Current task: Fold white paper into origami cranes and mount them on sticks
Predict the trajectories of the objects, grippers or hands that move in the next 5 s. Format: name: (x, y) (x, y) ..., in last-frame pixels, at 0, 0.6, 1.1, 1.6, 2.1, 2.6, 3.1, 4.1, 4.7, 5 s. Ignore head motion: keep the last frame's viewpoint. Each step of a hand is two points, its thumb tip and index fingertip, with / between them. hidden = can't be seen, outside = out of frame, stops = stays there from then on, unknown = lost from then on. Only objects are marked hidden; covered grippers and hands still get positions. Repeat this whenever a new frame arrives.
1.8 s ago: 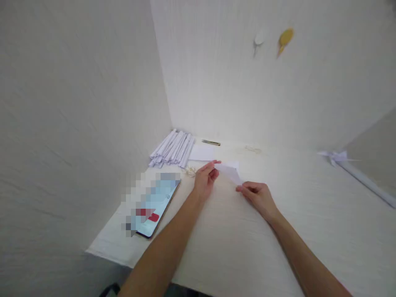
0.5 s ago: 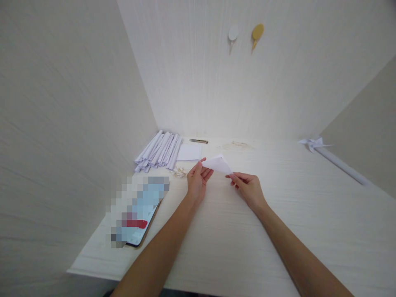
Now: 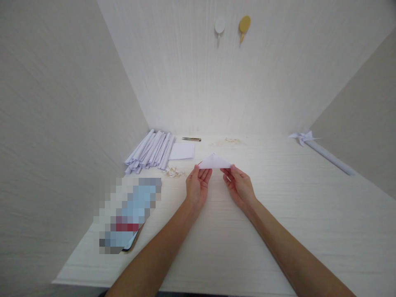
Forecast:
creased white paper square: (215, 163) (216, 163) (217, 163) (223, 160) (217, 167) (218, 167) (217, 168) (224, 164) (227, 167) (226, 167)
left hand: (198, 165)/(202, 165) (199, 167)/(202, 167) (200, 167)/(203, 167) (208, 164)/(210, 166) (219, 171)/(219, 172) (220, 171)/(218, 172) (220, 171)/(217, 173) (218, 175)/(218, 175) (224, 182)/(221, 186) (225, 179)/(223, 185)
right hand: (230, 164)/(228, 167) (232, 163)/(228, 167) (233, 163)/(230, 168) (239, 160)/(235, 165) (233, 165)/(229, 171) (234, 163)/(229, 169) (229, 165)/(226, 171) (238, 160)/(236, 168) stops

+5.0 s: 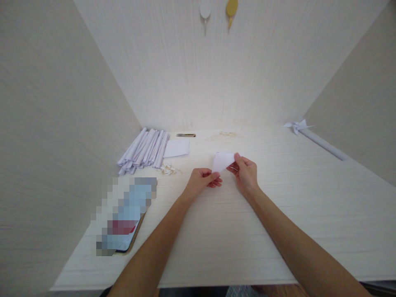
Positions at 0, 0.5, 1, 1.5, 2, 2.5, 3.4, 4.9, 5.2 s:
creased white paper square: (222, 160) (224, 160) (225, 161) (225, 162) (224, 165) (221, 166) (220, 156) (213, 162) (216, 158)
left hand: (222, 173)/(220, 178) (221, 172)/(217, 180) (220, 173)/(216, 180) (218, 173)/(214, 180) (226, 178)/(224, 184) (223, 177)/(221, 182) (222, 174)/(217, 181) (215, 164)/(209, 179) (212, 161)/(205, 180)
right hand: (235, 152)/(232, 161) (238, 151)/(235, 161) (239, 153)/(235, 161) (236, 156)/(235, 162) (235, 154)/(233, 166) (230, 156)/(230, 167) (221, 162)/(224, 172) (215, 168)/(223, 184) (219, 165)/(226, 178)

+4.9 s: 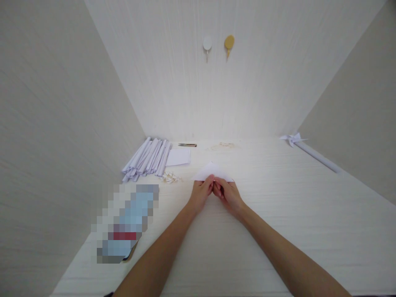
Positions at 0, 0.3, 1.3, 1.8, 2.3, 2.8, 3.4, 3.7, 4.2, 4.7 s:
creased white paper square: (213, 171) (215, 168) (215, 171) (214, 169) (206, 167) (223, 167) (217, 169) (217, 170) (205, 165) (202, 160)
left hand: (215, 173)/(209, 188) (212, 170)/(205, 188) (214, 173)/(212, 191) (214, 172)/(210, 190) (205, 169)/(202, 186) (214, 172)/(208, 187) (215, 172)/(212, 191) (214, 171)/(212, 190) (199, 165)/(198, 182) (195, 166)/(193, 179)
right hand: (215, 177)/(222, 192) (218, 174)/(225, 187) (214, 179)/(220, 192) (223, 174)/(232, 186) (220, 170)/(225, 186) (221, 171)/(231, 186) (216, 173)/(224, 191) (221, 171)/(230, 186) (242, 161)/(242, 170) (209, 154)/(208, 151)

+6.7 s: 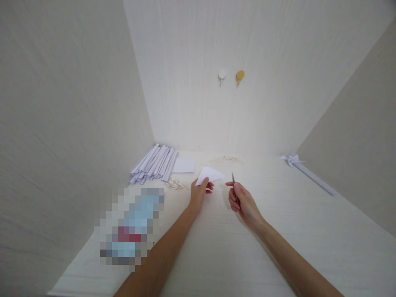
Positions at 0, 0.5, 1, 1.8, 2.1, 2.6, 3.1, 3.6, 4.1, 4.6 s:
small metal thread snips: (235, 187) (225, 195) stops
right hand: (233, 183)/(228, 186) (222, 190)/(217, 196) (220, 190)/(217, 196) stops

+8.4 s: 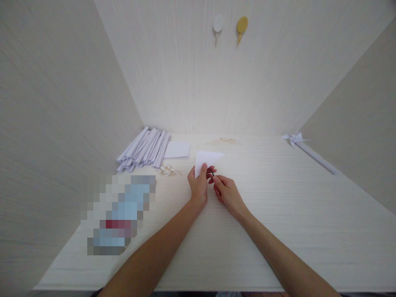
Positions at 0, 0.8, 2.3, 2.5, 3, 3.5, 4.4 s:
creased white paper square: (206, 159) (204, 158) (223, 175) (220, 174) (219, 172) (218, 172) (219, 158)
small metal thread snips: (216, 181) (221, 177) (242, 170) (243, 169) (245, 168) (242, 169) (251, 170)
left hand: (207, 163)/(207, 166) (205, 161)/(205, 164) (224, 174)/(222, 180) (217, 167)/(217, 172) (217, 168)/(218, 171) (220, 172)/(217, 171) (205, 152)/(209, 152)
right hand: (212, 176)/(210, 184) (217, 173)/(214, 179) (229, 168)/(232, 166) (225, 172)/(231, 170) (225, 171)/(232, 170) (223, 173)/(230, 172) (233, 166)/(238, 174)

